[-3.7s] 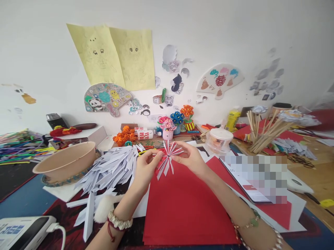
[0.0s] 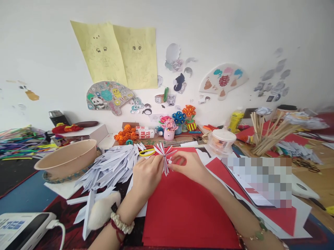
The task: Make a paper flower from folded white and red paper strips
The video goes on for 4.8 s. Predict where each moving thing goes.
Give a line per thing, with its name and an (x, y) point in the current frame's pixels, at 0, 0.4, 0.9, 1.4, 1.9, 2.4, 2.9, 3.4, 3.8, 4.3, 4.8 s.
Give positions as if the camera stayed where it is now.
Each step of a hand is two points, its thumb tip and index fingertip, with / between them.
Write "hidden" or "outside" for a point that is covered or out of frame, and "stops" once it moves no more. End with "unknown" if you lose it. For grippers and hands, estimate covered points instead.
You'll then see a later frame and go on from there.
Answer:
red and white folded paper flower: (164, 156) (165, 155) (168, 154) (167, 152) (169, 155) (169, 156) (193, 148) (231, 151) (219, 158) (222, 156) (224, 163)
left hand: (162, 159)/(163, 162) (163, 159)/(164, 159) (166, 158)/(167, 156) (167, 156)/(166, 155) (169, 159)/(168, 157) (169, 159)/(168, 159) (188, 154)/(192, 152) (223, 152)/(227, 155) (215, 160)/(215, 160) (216, 159)/(213, 154) (221, 165)/(221, 167)
right hand: (168, 164)/(172, 162) (168, 166)/(166, 161) (169, 162)/(169, 161) (172, 157)/(170, 155) (167, 166)/(165, 161) (174, 157)/(170, 162) (198, 151)/(192, 151) (236, 156)/(234, 157) (224, 163)/(225, 166) (228, 159)/(228, 153) (224, 162)/(224, 164)

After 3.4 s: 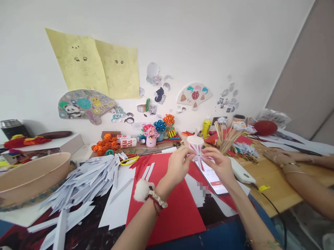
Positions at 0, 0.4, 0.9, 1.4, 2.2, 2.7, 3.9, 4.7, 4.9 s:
red and white folded paper flower: (199, 155) (191, 162) (193, 160) (195, 165) (210, 154) (202, 158) (191, 161) (190, 165) (191, 166)
left hand: (193, 156)/(196, 158) (188, 163)/(188, 163) (189, 162)/(187, 158) (193, 167)/(193, 169) (188, 165)/(188, 156) (193, 169)/(192, 160) (184, 163)/(188, 164) (182, 163)/(184, 166) (183, 164)/(185, 167)
right hand: (202, 159)/(202, 159) (195, 165)/(195, 167) (198, 161)/(197, 157) (195, 165)/(195, 166) (207, 157)/(206, 159) (199, 163)/(199, 164) (195, 165)/(198, 156) (192, 169)/(195, 164) (193, 169)/(193, 167)

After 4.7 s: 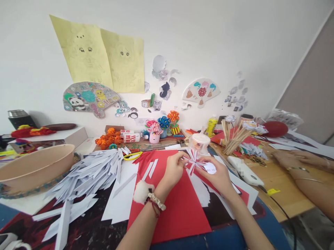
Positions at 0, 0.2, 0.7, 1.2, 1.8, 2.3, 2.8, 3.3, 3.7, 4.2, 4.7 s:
red and white folded paper flower: (195, 162) (196, 163) (197, 162) (196, 161) (196, 162) (196, 162) (193, 156) (165, 158) (165, 163) (164, 165) (165, 162)
left hand: (186, 161)/(188, 164) (187, 161)/(189, 165) (193, 160)/(193, 162) (194, 158)/(193, 162) (193, 158)/(192, 163) (194, 158)/(192, 163) (188, 152)/(186, 158) (164, 152)/(162, 157) (164, 156)/(160, 164) (161, 156)/(158, 162) (162, 158)/(159, 160)
right hand: (197, 167)/(200, 162) (198, 167)/(198, 165) (201, 166)/(201, 168) (200, 165)/(199, 164) (200, 167)/(197, 166) (201, 167)/(197, 167) (194, 162)/(194, 157) (162, 157)/(163, 164) (164, 165)/(164, 169) (162, 165)/(163, 171) (163, 162)/(163, 166)

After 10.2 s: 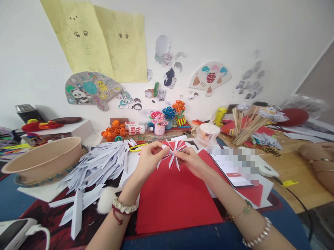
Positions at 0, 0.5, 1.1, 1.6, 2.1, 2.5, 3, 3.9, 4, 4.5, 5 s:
left hand: (169, 147)/(167, 154) (168, 149)/(163, 157) (166, 148)/(164, 156) (167, 146)/(166, 151) (173, 149)/(168, 146) (171, 150)/(169, 152) (164, 145)/(159, 157) (168, 148)/(158, 160) (167, 148)/(157, 161) (167, 149)/(166, 151) (171, 157)/(174, 157)
right hand: (173, 152)/(175, 162) (172, 152)/(176, 162) (172, 151)/(177, 162) (173, 150)/(177, 161) (178, 147)/(177, 156) (175, 150)/(174, 161) (172, 154)/(170, 154) (175, 153)/(174, 156) (175, 153)/(173, 155) (175, 150)/(174, 148) (177, 149)/(175, 150)

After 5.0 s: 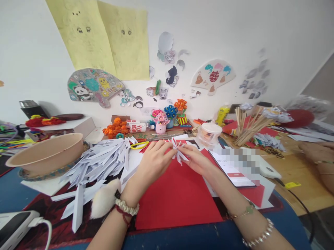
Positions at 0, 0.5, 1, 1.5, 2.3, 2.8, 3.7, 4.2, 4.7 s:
left hand: (172, 155)/(175, 155) (175, 163)/(178, 160) (178, 163)/(176, 163) (179, 162)/(177, 159) (174, 154)/(176, 151) (172, 150)/(171, 151) (168, 147)/(166, 148) (168, 147)/(166, 153) (169, 149)/(166, 154)
right hand: (177, 147)/(176, 149) (175, 153)/(178, 156) (175, 152)/(175, 154) (176, 152)/(174, 151) (178, 148)/(176, 143) (179, 147)/(178, 141) (176, 151)/(175, 143) stops

